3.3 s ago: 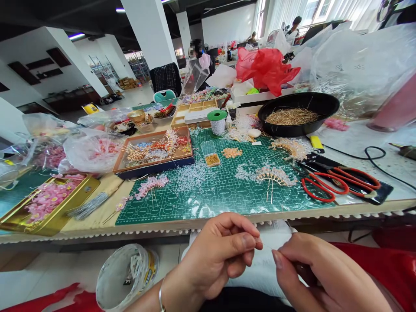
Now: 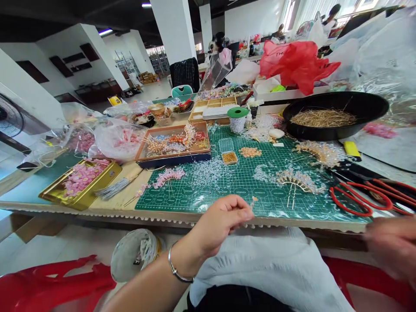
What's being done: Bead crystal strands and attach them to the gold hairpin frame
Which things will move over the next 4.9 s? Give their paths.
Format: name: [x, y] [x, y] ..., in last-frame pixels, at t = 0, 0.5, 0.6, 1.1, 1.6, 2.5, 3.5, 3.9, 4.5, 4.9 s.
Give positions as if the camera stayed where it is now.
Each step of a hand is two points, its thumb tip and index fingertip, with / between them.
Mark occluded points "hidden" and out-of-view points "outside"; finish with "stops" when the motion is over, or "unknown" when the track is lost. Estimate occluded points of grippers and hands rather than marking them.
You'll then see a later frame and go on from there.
thin wire strand with clear and peach crystal beads: [252, 204] [269, 211] [274, 216] hidden hidden [305, 220] [293, 233] [292, 234] [300, 221] [298, 226]
left hand: [256, 213]/[247, 217] [274, 219]/[262, 224] [283, 226]/[268, 230] [284, 248]/[291, 232] [274, 188]/[276, 193] [297, 194]/[289, 201] [301, 220]/[290, 223] [282, 196]/[279, 200] [272, 179]/[272, 182] [296, 212]/[286, 209]

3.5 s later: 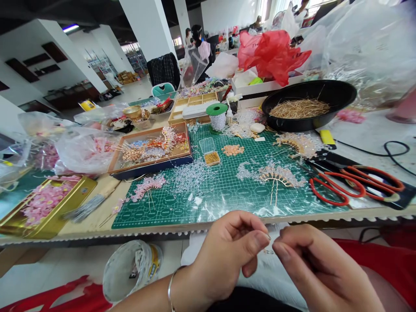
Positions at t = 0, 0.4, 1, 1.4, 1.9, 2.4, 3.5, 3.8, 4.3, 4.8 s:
thin wire strand with clear and peach crystal beads: [268, 250] [271, 246] [278, 229] [276, 236] [273, 245] [269, 257] [276, 232] [277, 227] [272, 261] [273, 287]
left hand: [273, 239]/[264, 238] [259, 203]/[257, 206] [251, 181]/[252, 185] [271, 225]/[262, 220] [279, 252]/[259, 237] [265, 254]/[268, 264] [237, 151]/[236, 157] [244, 149]/[243, 154] [262, 232]/[251, 226] [263, 258]/[252, 247]
right hand: [276, 250]/[277, 258] [274, 229]/[271, 242] [282, 218]/[282, 227] [280, 236]/[277, 246] [279, 260]/[277, 276] [271, 257]/[265, 266] [262, 212]/[274, 225] [274, 208]/[281, 227] [276, 247]/[282, 272] [270, 271]/[284, 288]

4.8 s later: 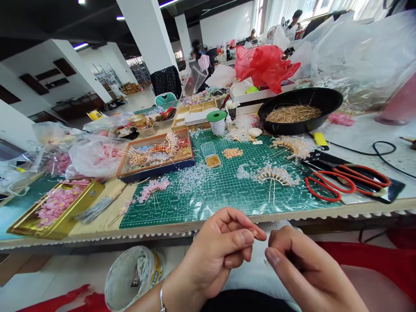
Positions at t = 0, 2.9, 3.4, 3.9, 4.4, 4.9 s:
thin wire strand with clear and peach crystal beads: [266, 262] [261, 234] [268, 255] [261, 266] [247, 258] [236, 253]
left hand: [256, 235]/[248, 228] [253, 218]/[252, 227] [266, 244]/[262, 245] [267, 252]/[267, 252] [256, 223]/[257, 226] [288, 276]/[284, 256]

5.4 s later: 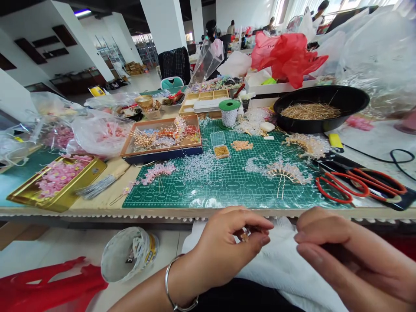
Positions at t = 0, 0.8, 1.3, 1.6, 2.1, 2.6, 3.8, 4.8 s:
thin wire strand with clear and peach crystal beads: [246, 235] [246, 240] [248, 241] [249, 241] [252, 241] [273, 242] [277, 245] [268, 243]
left hand: [274, 238]/[278, 234] [279, 250]/[281, 240] [273, 247]/[279, 240] [272, 246]/[275, 235] [276, 249]/[278, 231] [282, 259]/[273, 230] [278, 244]/[270, 240] [271, 237]/[265, 236]
right hand: [290, 254]/[297, 253] [290, 255]/[296, 266] [290, 250]/[297, 263] [291, 248]/[294, 261] [281, 246]/[282, 258] [291, 250]/[284, 256] [284, 251]/[288, 263] [272, 247]/[275, 251]

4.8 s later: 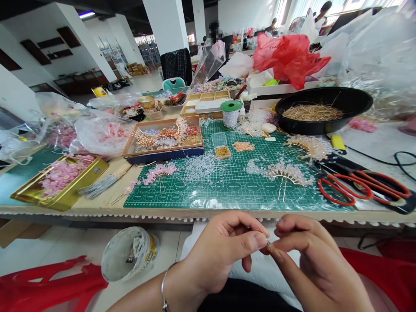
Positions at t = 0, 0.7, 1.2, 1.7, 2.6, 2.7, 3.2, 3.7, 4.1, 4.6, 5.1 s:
thin wire strand with clear and peach crystal beads: [269, 245] [265, 260] [269, 280] [261, 255] [250, 224] [253, 223] [263, 232] [288, 269] [289, 253] [291, 233] [293, 214]
left hand: [272, 239]/[266, 238] [274, 253]/[264, 251] [274, 264]/[266, 259] unknown
right hand: [273, 249]/[277, 253] [277, 241]/[254, 245] [266, 202]/[260, 206] unknown

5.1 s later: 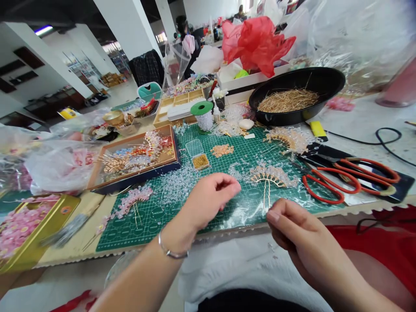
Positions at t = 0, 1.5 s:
thin wire strand with clear and peach crystal beads: [272, 248] [260, 249]
left hand: [237, 187]/[237, 193] [253, 250]/[248, 249]
right hand: [267, 210]/[277, 228] [268, 263]/[282, 288]

